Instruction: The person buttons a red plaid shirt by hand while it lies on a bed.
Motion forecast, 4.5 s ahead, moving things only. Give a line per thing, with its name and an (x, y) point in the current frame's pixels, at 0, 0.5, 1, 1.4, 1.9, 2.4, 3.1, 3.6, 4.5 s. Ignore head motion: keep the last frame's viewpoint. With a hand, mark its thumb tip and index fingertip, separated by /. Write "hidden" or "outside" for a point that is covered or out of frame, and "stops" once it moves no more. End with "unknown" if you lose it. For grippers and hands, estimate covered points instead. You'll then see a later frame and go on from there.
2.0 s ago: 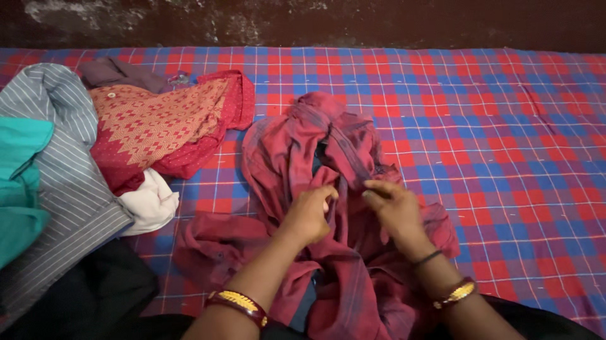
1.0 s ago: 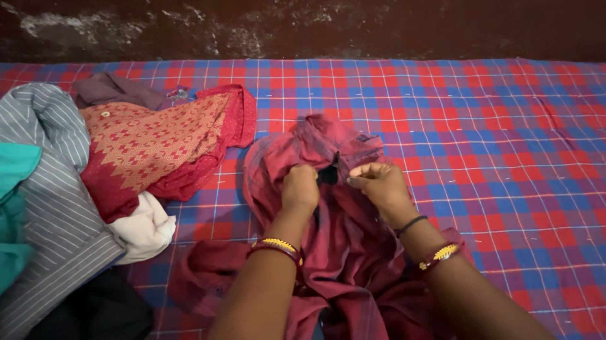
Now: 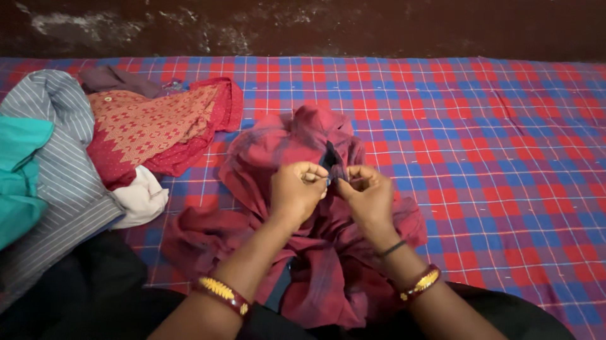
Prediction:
left hand: (325, 179)/(326, 176) (330, 180)/(330, 176) (326, 177)/(327, 172) (341, 180)/(334, 178) (331, 179)/(323, 170) (334, 177)/(317, 165) (330, 151)/(321, 136) (314, 168)/(316, 159) (308, 156)/(309, 156)
right hand: (338, 180)/(341, 178) (340, 184)/(342, 180) (346, 183)/(341, 177) (347, 185)/(346, 182) (340, 187)/(342, 183) (350, 182)/(347, 182) (362, 177)/(358, 171) (347, 193)/(350, 182) (361, 167)/(352, 166)

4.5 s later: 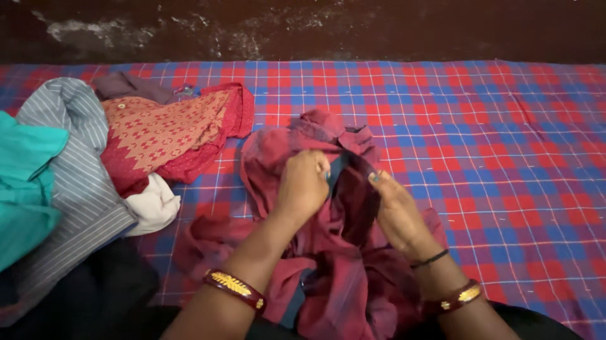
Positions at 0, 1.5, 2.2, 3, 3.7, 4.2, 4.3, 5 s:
left hand: (320, 168)/(322, 168) (354, 194)/(353, 189) (356, 194)/(355, 188) (359, 195)/(356, 190) (353, 197)/(343, 184) (354, 191)/(340, 175) (350, 180)/(337, 163) (327, 195)/(324, 183)
right hand: (375, 180)/(366, 179) (370, 190)/(373, 183) (367, 197)/(369, 191) (371, 199)/(370, 196) (365, 202)/(366, 195) (376, 195)/(373, 192) (373, 196)/(373, 192) (372, 206)/(381, 210)

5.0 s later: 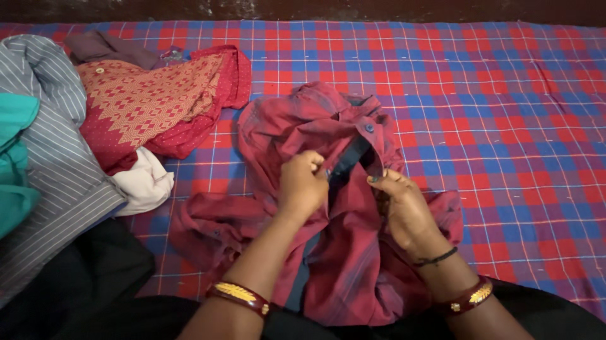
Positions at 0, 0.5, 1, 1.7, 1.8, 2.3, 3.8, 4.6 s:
left hand: (325, 167)/(322, 154) (344, 159)/(350, 147) (347, 168)/(347, 154) (356, 155)/(360, 144) (357, 157)/(360, 146) (364, 176)/(377, 157) (332, 118)/(334, 103) (309, 180)/(309, 169)
right hand: (374, 179)/(383, 184) (405, 156)/(401, 156) (375, 175)/(378, 168) (377, 162)/(373, 155) (385, 163)/(376, 156) (378, 170)/(375, 167) (367, 172)/(366, 162) (384, 168)/(382, 165)

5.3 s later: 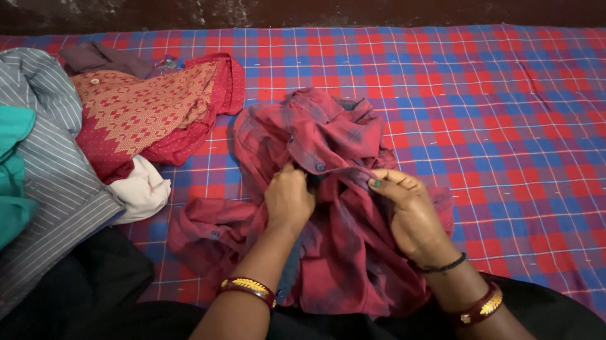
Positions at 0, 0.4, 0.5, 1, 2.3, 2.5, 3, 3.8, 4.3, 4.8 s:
left hand: (309, 188)/(305, 178) (299, 150)/(293, 147) (307, 146)/(300, 142) (374, 171)/(369, 159) (374, 165)/(381, 154) (378, 168)/(386, 155) (368, 183)/(373, 168) (359, 168)/(374, 160) (364, 168)/(374, 158) (347, 90)/(351, 81)
right hand: (375, 181)/(366, 177) (381, 181)/(380, 175) (390, 174)/(390, 170) (389, 172)/(394, 160) (397, 169)/(392, 160) (393, 171)/(388, 165) (380, 176)/(376, 176) (384, 170)/(379, 168) (384, 174)/(380, 157) (398, 166)/(390, 155)

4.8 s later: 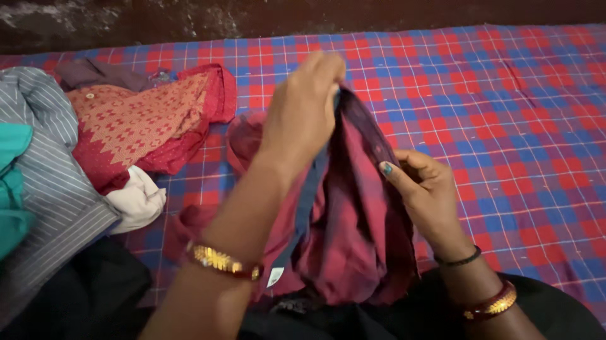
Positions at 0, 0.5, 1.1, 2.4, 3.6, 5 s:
left hand: (335, 90)/(339, 80) (305, 126)/(297, 110) (329, 142)/(332, 123) (349, 153)/(351, 141) (351, 170)/(359, 165) (355, 171)/(369, 159)
right hand: (389, 162)/(381, 151) (376, 161)/(373, 148) (388, 136)/(389, 133) (379, 148)/(369, 143) (374, 170)/(363, 166) (371, 166)/(366, 160)

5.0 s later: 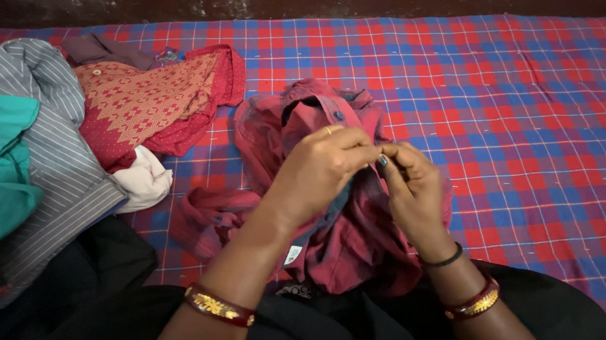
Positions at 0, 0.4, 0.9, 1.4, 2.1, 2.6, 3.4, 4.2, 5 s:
red plaid shirt: (324, 189) (330, 178) (321, 185) (327, 187) (326, 182) stops
left hand: (364, 161)/(378, 149) (366, 63)/(370, 53) (317, 156)/(310, 137) (335, 116)/(331, 104) (358, 145)/(359, 134) (356, 149)/(360, 139) (361, 169)/(370, 158) (356, 168)/(364, 154) (361, 152)/(368, 141)
right hand: (379, 157)/(374, 151) (395, 150)/(391, 137) (386, 154)/(386, 146) (389, 134)/(394, 128) (370, 151)/(371, 139) (384, 149)/(374, 142) (368, 168)/(360, 167) (370, 167)/(366, 163) (373, 157)/(366, 146)

